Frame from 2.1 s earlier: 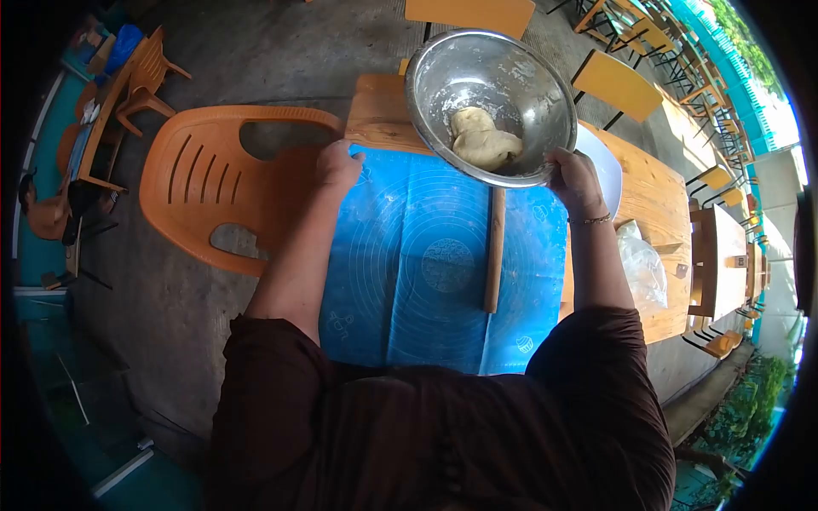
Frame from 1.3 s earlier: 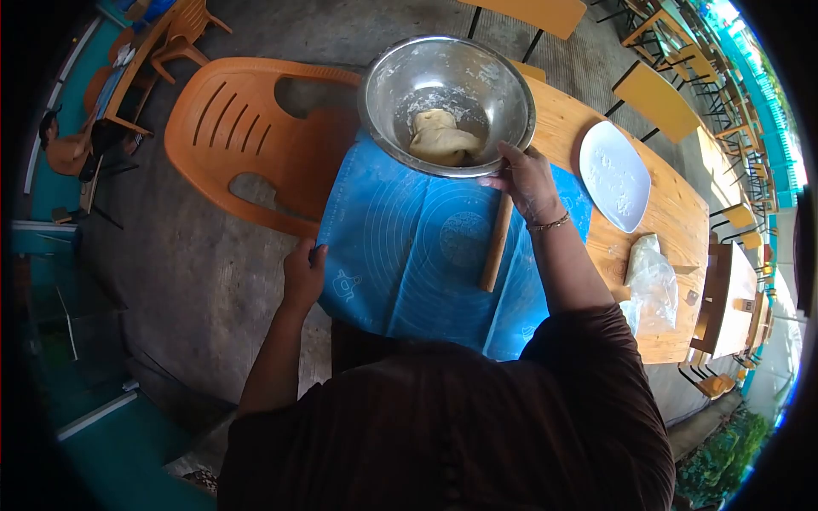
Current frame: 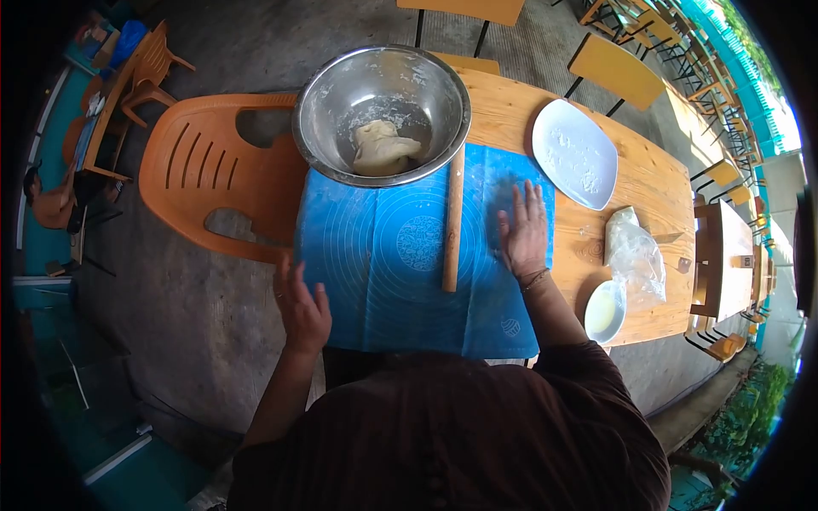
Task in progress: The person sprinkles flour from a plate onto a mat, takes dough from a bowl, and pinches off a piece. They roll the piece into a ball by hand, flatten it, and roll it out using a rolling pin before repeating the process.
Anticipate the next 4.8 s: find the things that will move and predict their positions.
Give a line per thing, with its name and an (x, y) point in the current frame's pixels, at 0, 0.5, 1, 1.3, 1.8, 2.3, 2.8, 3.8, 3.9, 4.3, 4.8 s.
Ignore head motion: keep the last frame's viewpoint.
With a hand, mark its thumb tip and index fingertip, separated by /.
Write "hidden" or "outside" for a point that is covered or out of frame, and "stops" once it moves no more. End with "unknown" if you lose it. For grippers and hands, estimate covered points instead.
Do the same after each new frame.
left hand: (317, 283)/(293, 263) (364, 295)/(341, 257) (362, 298)/(337, 257) unknown
right hand: (502, 212)/(519, 185) (489, 264)/(519, 225) (493, 303)/(518, 262) (490, 305)/(519, 263) (487, 312)/(519, 270) (496, 316)/(524, 277) (495, 319)/(522, 279) (508, 308)/(527, 277) (523, 297)/(527, 280) (560, 216)/(566, 205) (569, 188)/(568, 189)

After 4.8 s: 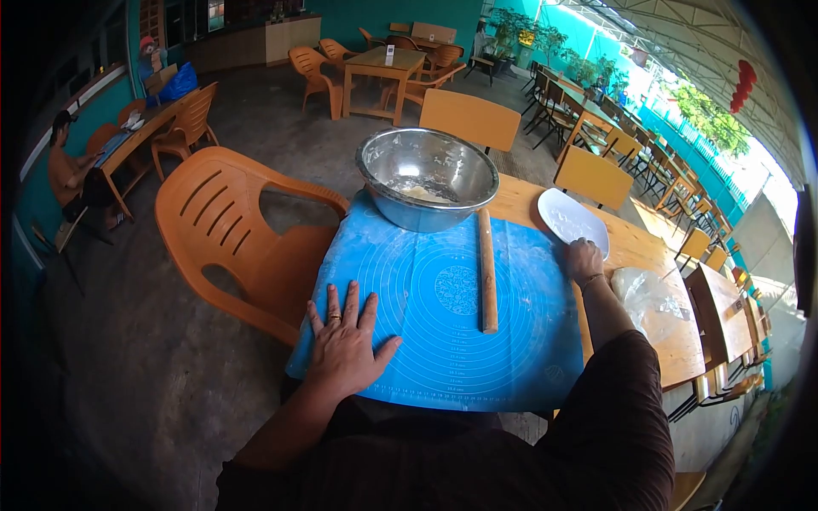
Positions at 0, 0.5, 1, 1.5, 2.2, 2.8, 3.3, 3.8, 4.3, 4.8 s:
white square plate: (573, 224) (548, 246) (552, 252) stops
clear plastic flour bag: (649, 303) (649, 303) (649, 303) (649, 303) (634, 287) (632, 291) (633, 286) (641, 287) (634, 291) (642, 293)
right hand: (574, 252)/(573, 254) (569, 294)/(564, 288) (605, 294)/(610, 274) (675, 320)/(669, 322) (641, 273)/(640, 277) (626, 274)/(629, 276) (630, 279)/(629, 282) (642, 278)/(642, 276) (633, 287)/(636, 288) (647, 299)/(645, 289)

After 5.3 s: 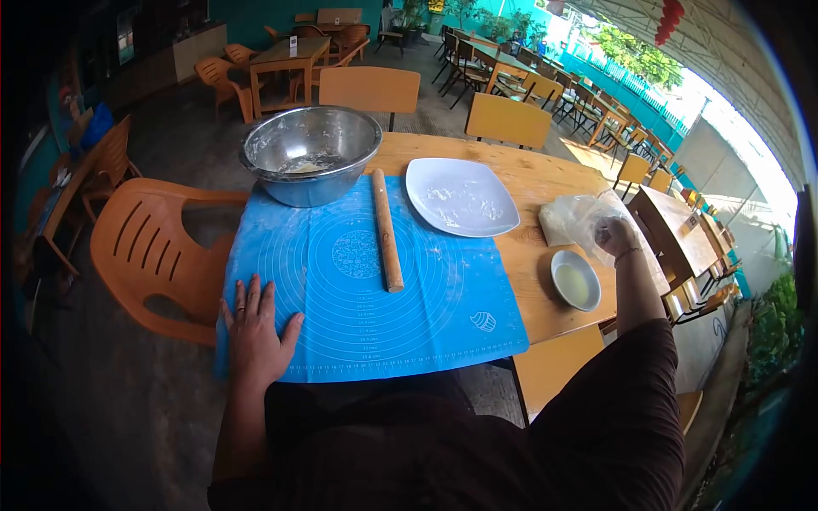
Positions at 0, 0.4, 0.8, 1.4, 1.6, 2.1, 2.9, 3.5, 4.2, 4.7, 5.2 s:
wooden rolling pin: (386, 230) (386, 230) (386, 230) (386, 230) (386, 230) (386, 230) (386, 230) (386, 230) (380, 215) stops
left hand: (297, 318)/(265, 286) (298, 318)/(266, 287) (342, 313)/(330, 257) (442, 253)/(436, 217) (441, 262)/(436, 222) (440, 265)/(436, 223) (439, 266)/(436, 224) (439, 261)/(427, 208) (435, 248)/(407, 194) (431, 251)/(404, 200) (432, 252)/(416, 214)
right hand: (595, 220)/(594, 213) (592, 217)/(595, 216) (631, 211)/(637, 224) (459, 196)/(469, 193) (434, 194)/(448, 176) (418, 188)/(433, 172) (472, 225)/(463, 213) (445, 232)/(446, 219) (437, 189)/(442, 184) (433, 225)/(432, 217) (444, 210)/(450, 196)

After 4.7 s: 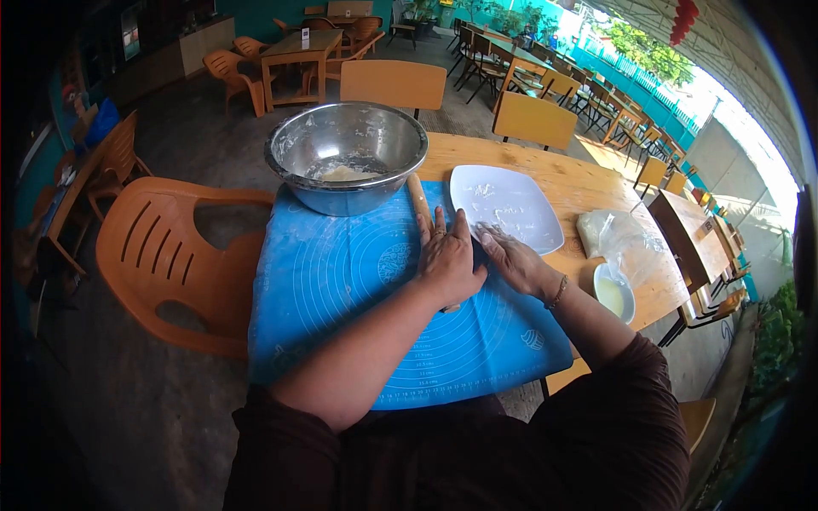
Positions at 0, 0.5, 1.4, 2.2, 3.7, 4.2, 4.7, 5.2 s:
wooden rolling pin: (424, 224) (425, 222) (425, 224) (427, 238) (314, 279) (313, 282) stops
blue silicone baking mat: (399, 268) (399, 268) (399, 268) (399, 268) (398, 271) (413, 286) stops
left hand: (480, 265)/(452, 211) (481, 267)/(463, 226) (482, 266)/(465, 227) (443, 254)/(414, 217) (331, 297)/(327, 288) stops
right hand: (487, 240)/(479, 228) (493, 222)/(494, 205) (512, 257)/(517, 238) (504, 293)/(500, 274) (404, 298)/(411, 256) (497, 339)/(498, 301) (535, 249)/(532, 248) (527, 301)/(541, 299)

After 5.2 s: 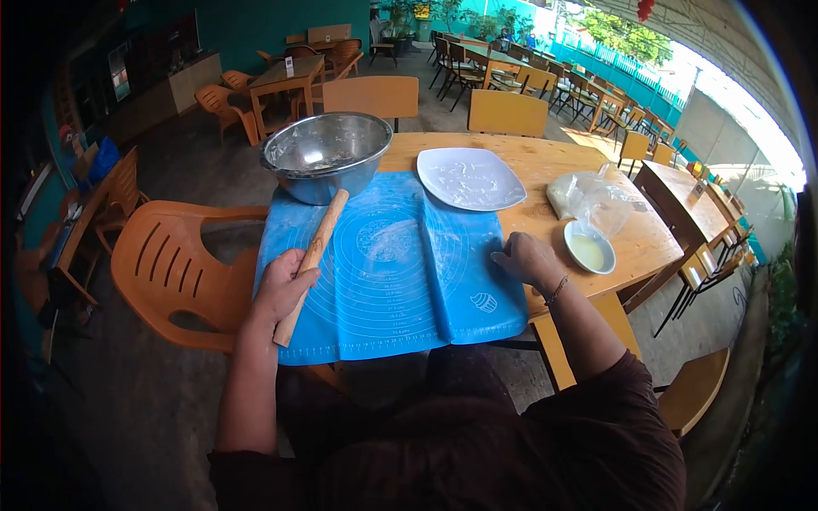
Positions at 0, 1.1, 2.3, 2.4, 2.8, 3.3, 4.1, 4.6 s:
right hand: (499, 260)/(514, 259) (488, 201)/(488, 201) (488, 224)/(489, 217) (456, 244)/(461, 219) (450, 277)/(465, 238) (344, 242)/(359, 213) (360, 263)/(366, 225) (475, 296)/(484, 255)

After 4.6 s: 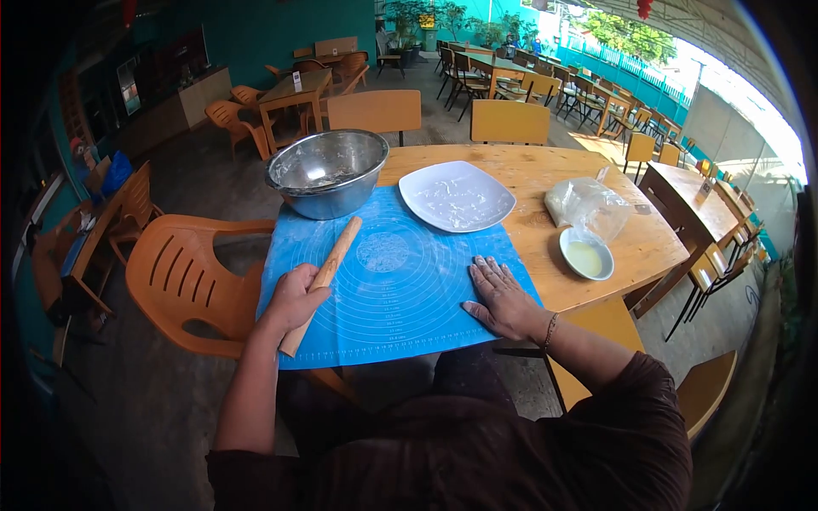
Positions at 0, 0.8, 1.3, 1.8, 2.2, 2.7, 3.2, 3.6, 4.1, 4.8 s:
steel mixing bowl: (327, 172) (327, 172) (327, 172) (327, 172) (327, 172) (328, 173) (309, 171) (311, 189) stops
wooden rolling pin: (321, 285) (507, 259) (519, 269) (518, 272) (544, 246) (517, 254) (491, 239) stops
left hand: (327, 288)/(324, 278) (416, 214)/(412, 216) (408, 201)/(414, 201) (423, 249)/(404, 223) (351, 203)/(329, 205) (301, 180)/(305, 181) (262, 202)/(260, 193) (262, 229)/(263, 220) (269, 231)/(267, 224) (263, 232)/(256, 230)
right hand: (468, 305)/(478, 265) (501, 243)/(495, 253) (511, 261)/(506, 268) (513, 262)/(506, 265) (545, 243)/(549, 222) (510, 263)/(520, 234) (500, 221)/(510, 201) (411, 184)/(418, 161) (302, 235)/(325, 216) (325, 236)/(328, 233)

